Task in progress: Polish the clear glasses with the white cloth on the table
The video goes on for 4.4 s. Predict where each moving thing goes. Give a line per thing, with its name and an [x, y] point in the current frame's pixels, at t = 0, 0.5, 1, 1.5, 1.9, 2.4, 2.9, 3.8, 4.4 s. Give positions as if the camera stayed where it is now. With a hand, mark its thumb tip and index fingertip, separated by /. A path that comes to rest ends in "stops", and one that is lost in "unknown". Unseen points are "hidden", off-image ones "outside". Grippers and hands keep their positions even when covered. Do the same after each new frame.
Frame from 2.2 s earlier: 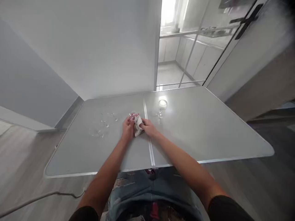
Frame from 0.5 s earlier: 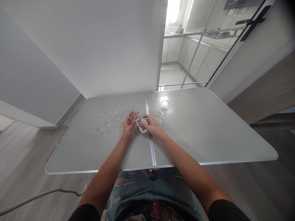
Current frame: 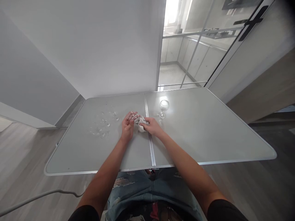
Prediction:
white cloth: [142, 125] [142, 130] [144, 131] [142, 129] [143, 121] [143, 121] [143, 120] [142, 124] [144, 119]
clear stemmed glass: [138, 120] [138, 121] [139, 121] [138, 120] [138, 118] [138, 118] [138, 118] [136, 119] [133, 122]
left hand: [133, 121]/[133, 112] [133, 122]/[134, 113] [133, 122]/[136, 115] [133, 121]/[135, 114] [132, 120]/[132, 113] [133, 120]/[132, 113] [133, 120]/[132, 113] [132, 121]/[132, 112] [140, 121]/[138, 117]
right hand: [140, 124]/[142, 126] [143, 125]/[141, 128] [142, 123]/[143, 128] [141, 124]/[142, 128] [141, 123]/[141, 123] [141, 123]/[141, 123] [141, 123]/[142, 123] [143, 119]/[141, 120] [143, 120]/[143, 115]

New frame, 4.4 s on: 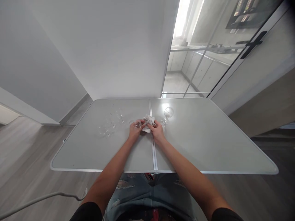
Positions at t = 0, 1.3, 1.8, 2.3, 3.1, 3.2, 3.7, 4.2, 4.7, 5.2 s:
white cloth: [148, 123] [145, 125] [145, 125] [145, 124] [148, 137] [148, 138] [147, 139] [153, 137] [180, 134] [177, 130]
clear stemmed glass: [138, 125] [132, 123] [132, 124] [132, 125] [132, 119] [135, 118] [146, 120] [154, 122] [179, 118] [175, 118]
left hand: [145, 125]/[144, 121] [141, 122]/[139, 121] [141, 122]/[139, 121] [142, 123]/[141, 122] [138, 120]/[139, 121] [140, 121]/[141, 123] [145, 124]/[148, 127] [136, 120]/[139, 115] [140, 120]/[146, 124] [141, 120]/[146, 124]
right hand: [148, 124]/[148, 119] [147, 125]/[146, 125] [147, 125]/[145, 123] [147, 124]/[145, 121] [148, 124]/[152, 133] [144, 127]/[149, 131] [144, 128]/[144, 129] [148, 127]/[147, 128] [178, 122]/[177, 123] [175, 120]/[174, 120]

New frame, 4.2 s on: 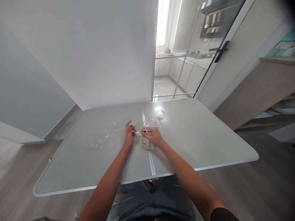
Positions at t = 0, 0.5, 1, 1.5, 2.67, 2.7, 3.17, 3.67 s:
white cloth: [147, 142] [173, 135] [171, 132] [173, 134] [170, 142] [170, 142] [149, 139] [145, 138]
clear stemmed glass: [147, 126] [171, 120] [167, 120] stops
clear stemmed glass: [114, 125] [114, 125] [114, 125] [114, 125] [113, 126] [114, 127] [120, 130] [131, 134]
left hand: [129, 126]/[132, 121] [133, 127]/[139, 129] [134, 127]/[140, 130] [134, 127]/[140, 130] [121, 128]/[112, 126] [121, 128]/[112, 126] [126, 128]/[123, 131] [142, 136]/[134, 138]
right hand: [142, 133]/[141, 134] [170, 124]/[169, 125] [167, 122]/[166, 122] [170, 124]/[170, 123] [173, 133]/[178, 139] [173, 134]/[177, 139] [147, 121]/[149, 124] [143, 121]/[144, 124]

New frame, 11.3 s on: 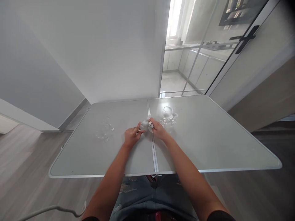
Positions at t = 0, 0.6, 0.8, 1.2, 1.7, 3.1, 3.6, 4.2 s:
white cloth: [147, 126] [148, 127] [151, 127] [147, 123] [150, 123] [147, 119] [148, 125] [145, 120]
left hand: [143, 131]/[141, 123] [144, 132]/[142, 124] [144, 131]/[142, 123] [141, 127]/[141, 121] [145, 130]/[147, 128] [141, 131]/[142, 131] [146, 131]/[143, 130] [142, 132]/[141, 130]
right hand: [153, 129]/[151, 125] [153, 131]/[151, 126] [155, 129]/[156, 123] [153, 120]/[147, 118] [159, 116]/[149, 115] [145, 129]/[139, 127] [153, 118]/[148, 118] [142, 131]/[135, 126]

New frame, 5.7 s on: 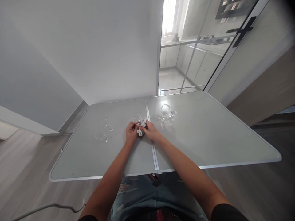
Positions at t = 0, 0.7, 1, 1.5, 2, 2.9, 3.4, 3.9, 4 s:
white cloth: [142, 127] [141, 128] [144, 135] [142, 129] [140, 127] [142, 126] [142, 125] [144, 126] [141, 126]
left hand: [139, 125]/[139, 123] [133, 125]/[133, 119] [133, 128]/[134, 119] [131, 125]/[131, 118] [129, 124]/[129, 117] [132, 126]/[132, 117] stops
right hand: [140, 128]/[141, 125] [139, 129]/[140, 127] [142, 128]/[141, 131] [140, 127]/[140, 128] [140, 131]/[136, 131] [141, 130]/[139, 123] [140, 129]/[143, 128] stops

